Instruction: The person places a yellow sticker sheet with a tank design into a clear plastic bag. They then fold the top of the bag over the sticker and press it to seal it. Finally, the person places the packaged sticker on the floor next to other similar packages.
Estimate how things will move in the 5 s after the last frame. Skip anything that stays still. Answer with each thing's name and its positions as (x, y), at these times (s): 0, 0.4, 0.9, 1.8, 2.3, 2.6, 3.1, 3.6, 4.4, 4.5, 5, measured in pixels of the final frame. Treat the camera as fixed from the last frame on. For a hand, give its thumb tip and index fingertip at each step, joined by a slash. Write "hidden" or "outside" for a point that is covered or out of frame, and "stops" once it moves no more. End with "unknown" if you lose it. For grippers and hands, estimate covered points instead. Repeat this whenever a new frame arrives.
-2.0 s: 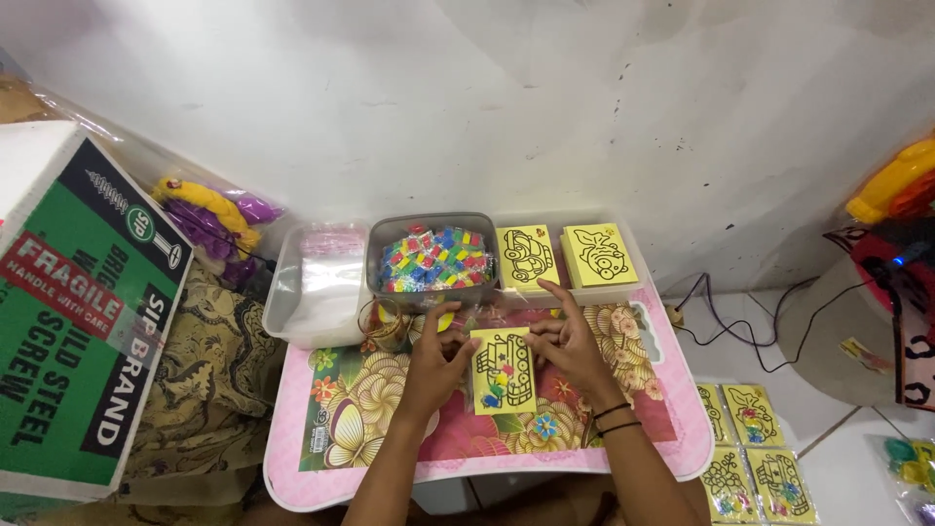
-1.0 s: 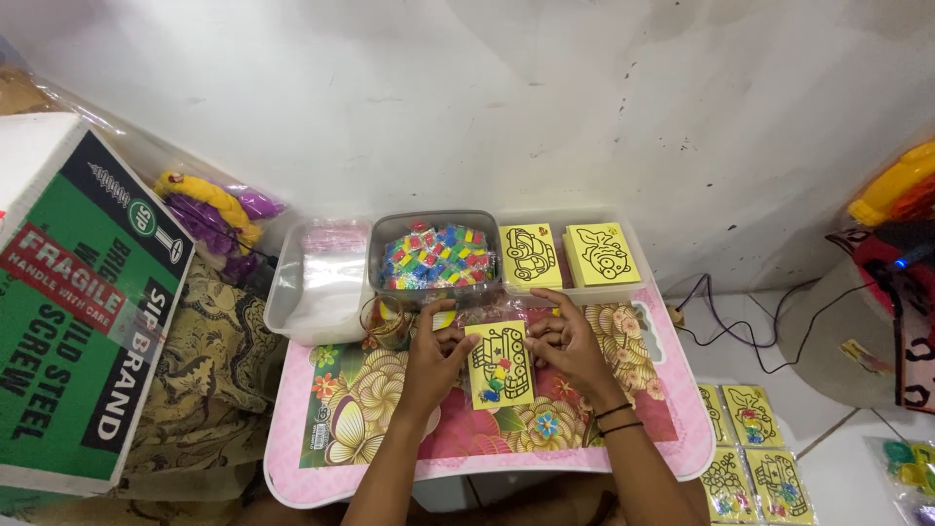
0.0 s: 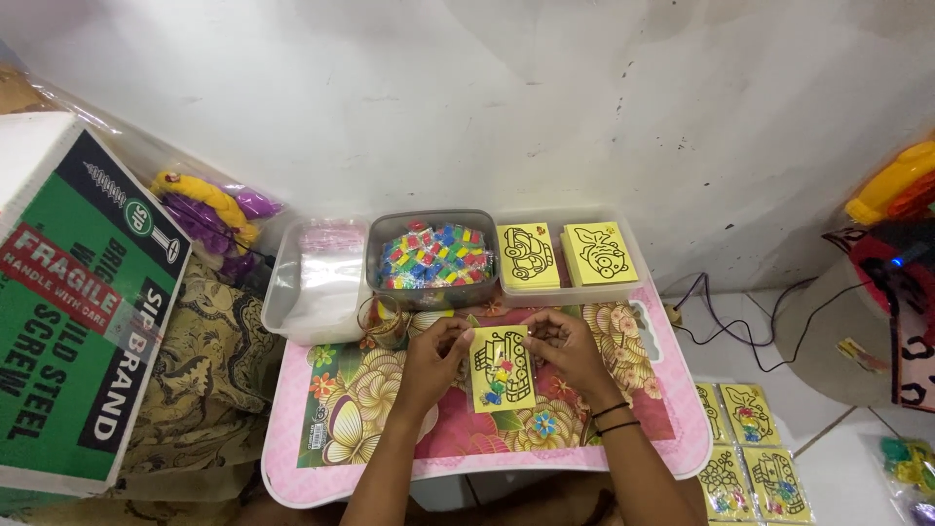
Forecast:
left hand: (470, 334)/(474, 331) (472, 333)/(476, 336) (465, 333)/(469, 333) (485, 356)/(484, 342) (491, 348)/(491, 315) (496, 350)/(491, 316) (493, 350)/(490, 316) (492, 351)/(489, 318) (495, 353)/(491, 318) (495, 353)/(491, 317) (493, 357)/(496, 311)
right hand: (522, 343)/(524, 326) (523, 338)/(525, 328) (526, 337)/(524, 324) (526, 332)/(526, 319) (507, 346)/(494, 316) (500, 352)/(490, 318) (501, 353)/(490, 317) (502, 353)/(491, 316) (500, 352)/(495, 319) (505, 351)/(499, 320) (525, 346)/(530, 305)

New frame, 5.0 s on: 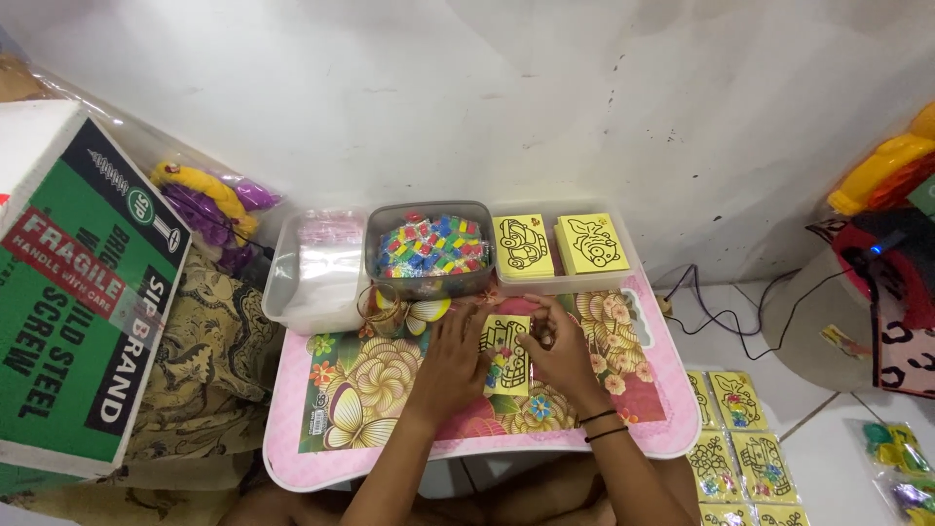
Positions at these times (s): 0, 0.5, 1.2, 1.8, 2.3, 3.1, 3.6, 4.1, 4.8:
yellow tank sticker in clear bag: (505, 355) (503, 367) (605, 389) (829, 454) (746, 514) (738, 507) (740, 505) (736, 504) (743, 521)
left hand: (491, 347)/(494, 301) (472, 335)/(472, 305) (471, 340)/(471, 318) (489, 342)/(495, 332) (474, 346)/(479, 338) (480, 349)/(486, 340) (478, 348)/(483, 340) (472, 350)/(479, 341) (466, 351)/(473, 343)
right hand: (523, 337)/(527, 297) (519, 348)/(525, 311) (635, 375)/(643, 356) (880, 450)/(898, 443) (777, 503)/(778, 490) (717, 506)/(729, 482) (719, 504)/(722, 482) (737, 496)/(745, 467) (752, 467)/(762, 442)

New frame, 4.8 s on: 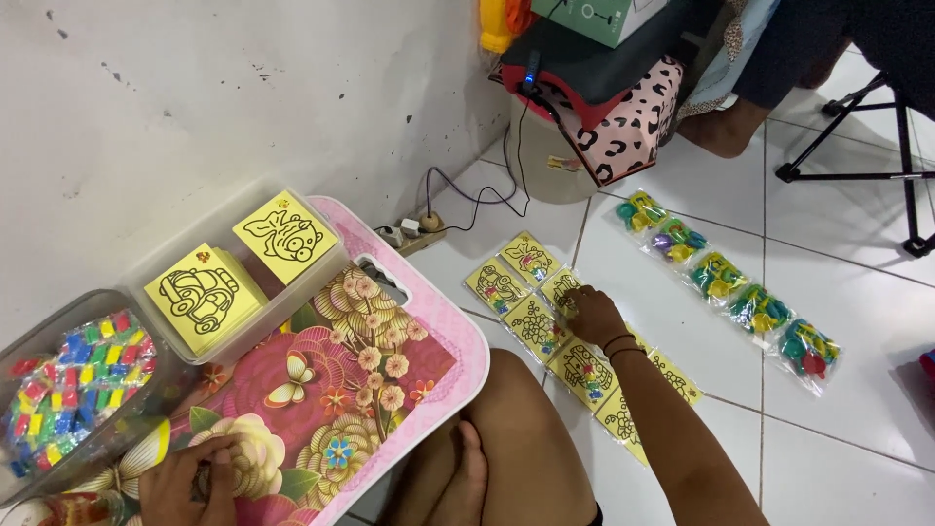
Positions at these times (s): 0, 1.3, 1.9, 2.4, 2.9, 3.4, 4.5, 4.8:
yellow flower sticker in clear bag: (669, 383) (669, 383) (669, 383) (656, 378) stops
right hand: (570, 321)/(567, 295) (606, 349)/(611, 332) (631, 351)/(624, 333) (653, 383)/(655, 360) (651, 382)/(651, 359) (651, 383)/(652, 359) (649, 383)/(653, 362) (634, 381)/(651, 363)

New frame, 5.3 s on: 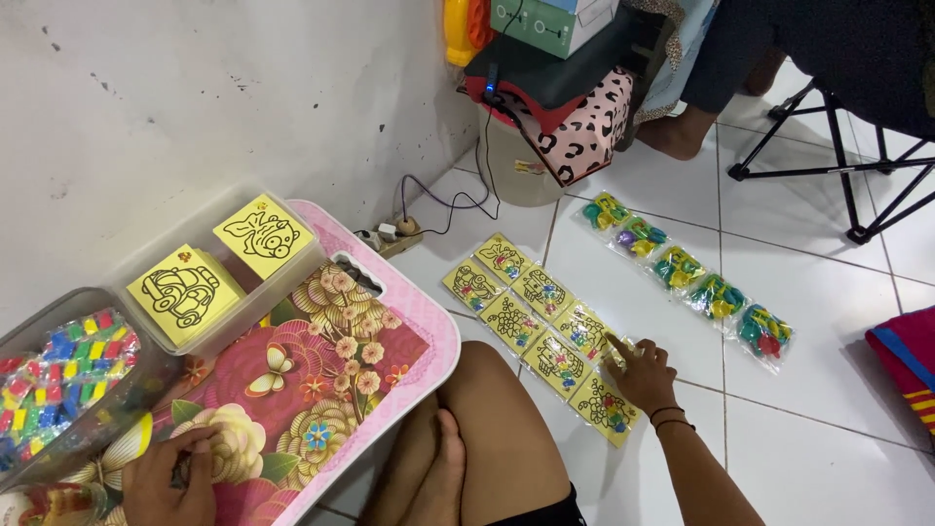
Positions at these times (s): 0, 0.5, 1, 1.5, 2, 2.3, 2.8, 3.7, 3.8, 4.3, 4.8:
right hand: (608, 362)/(612, 336) (606, 364)/(610, 340) (607, 365)/(609, 341) (596, 348)/(603, 321) (618, 340)/(627, 314) (624, 363)/(639, 344) (624, 363)/(634, 347) (594, 392)/(602, 365) (594, 393)/(600, 369) (591, 392)/(599, 368) (594, 387)/(604, 355)

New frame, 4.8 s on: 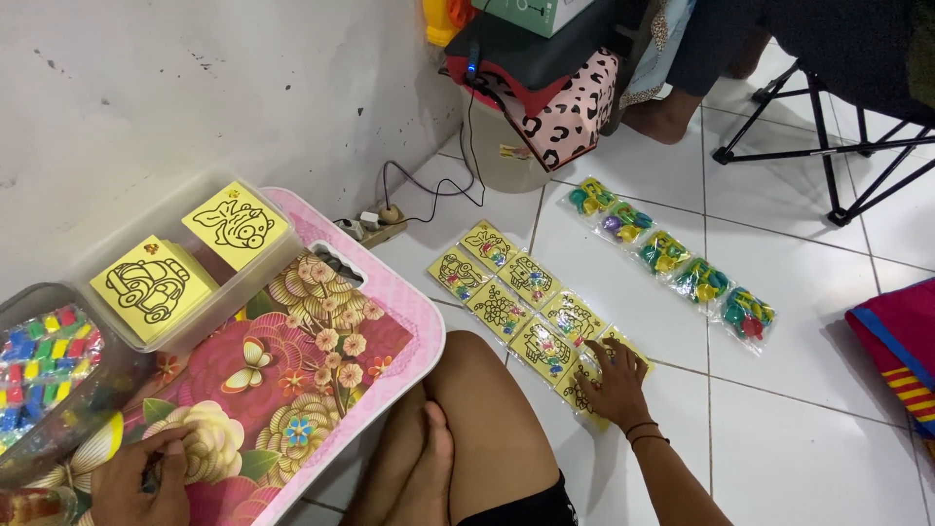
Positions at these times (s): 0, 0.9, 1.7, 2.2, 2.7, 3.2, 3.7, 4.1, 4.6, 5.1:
empty clear plastic bag: hidden hidden hidden hidden hidden outside outside (53, 425) (130, 408) (137, 446)
left hand: (179, 451)/(179, 441) (222, 462)/(231, 446) (132, 498)/(125, 486) outside outside outside outside outside (149, 466)/(132, 448) (113, 480)/(115, 483)
right hand: (579, 375)/(589, 343) (249, 352)/(232, 352) (176, 414)/(196, 403) (149, 412)/(175, 400) (109, 410)/(142, 399) (108, 406)/(141, 397) (122, 392)/(149, 386) (123, 354)/(155, 372) (118, 362)/(120, 376) (155, 397)/(144, 397)

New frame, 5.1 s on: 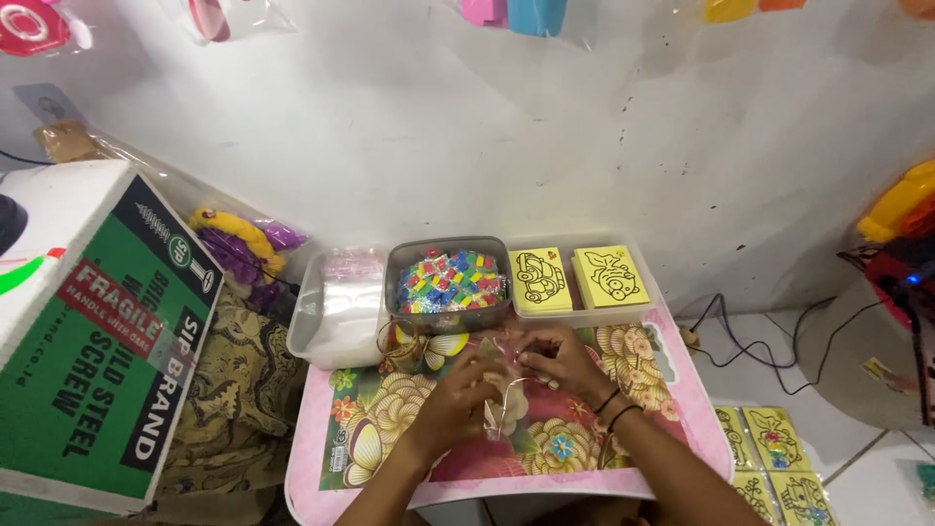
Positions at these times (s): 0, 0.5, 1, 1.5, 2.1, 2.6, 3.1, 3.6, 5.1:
empty clear plastic bag: (503, 387) (498, 386) (517, 350) (506, 355) (511, 340) (518, 330) (511, 336) (504, 333) (506, 353)
left hand: (486, 399)/(493, 404) (459, 376)/(479, 345) (500, 356)/(504, 363) (506, 352)/(502, 358) (494, 330)/(494, 342) (500, 340)/(499, 338) (482, 322)/(486, 339) (483, 330)/(483, 346) (490, 333)/(487, 358)
right hand: (521, 362)/(516, 357) (540, 350)/(540, 346) (537, 355)/(537, 353) (512, 350)/(520, 362) (536, 325)/(536, 344) (544, 316)/(541, 318) (557, 304)/(548, 315) (531, 343)/(523, 320) (530, 335)/(528, 359)

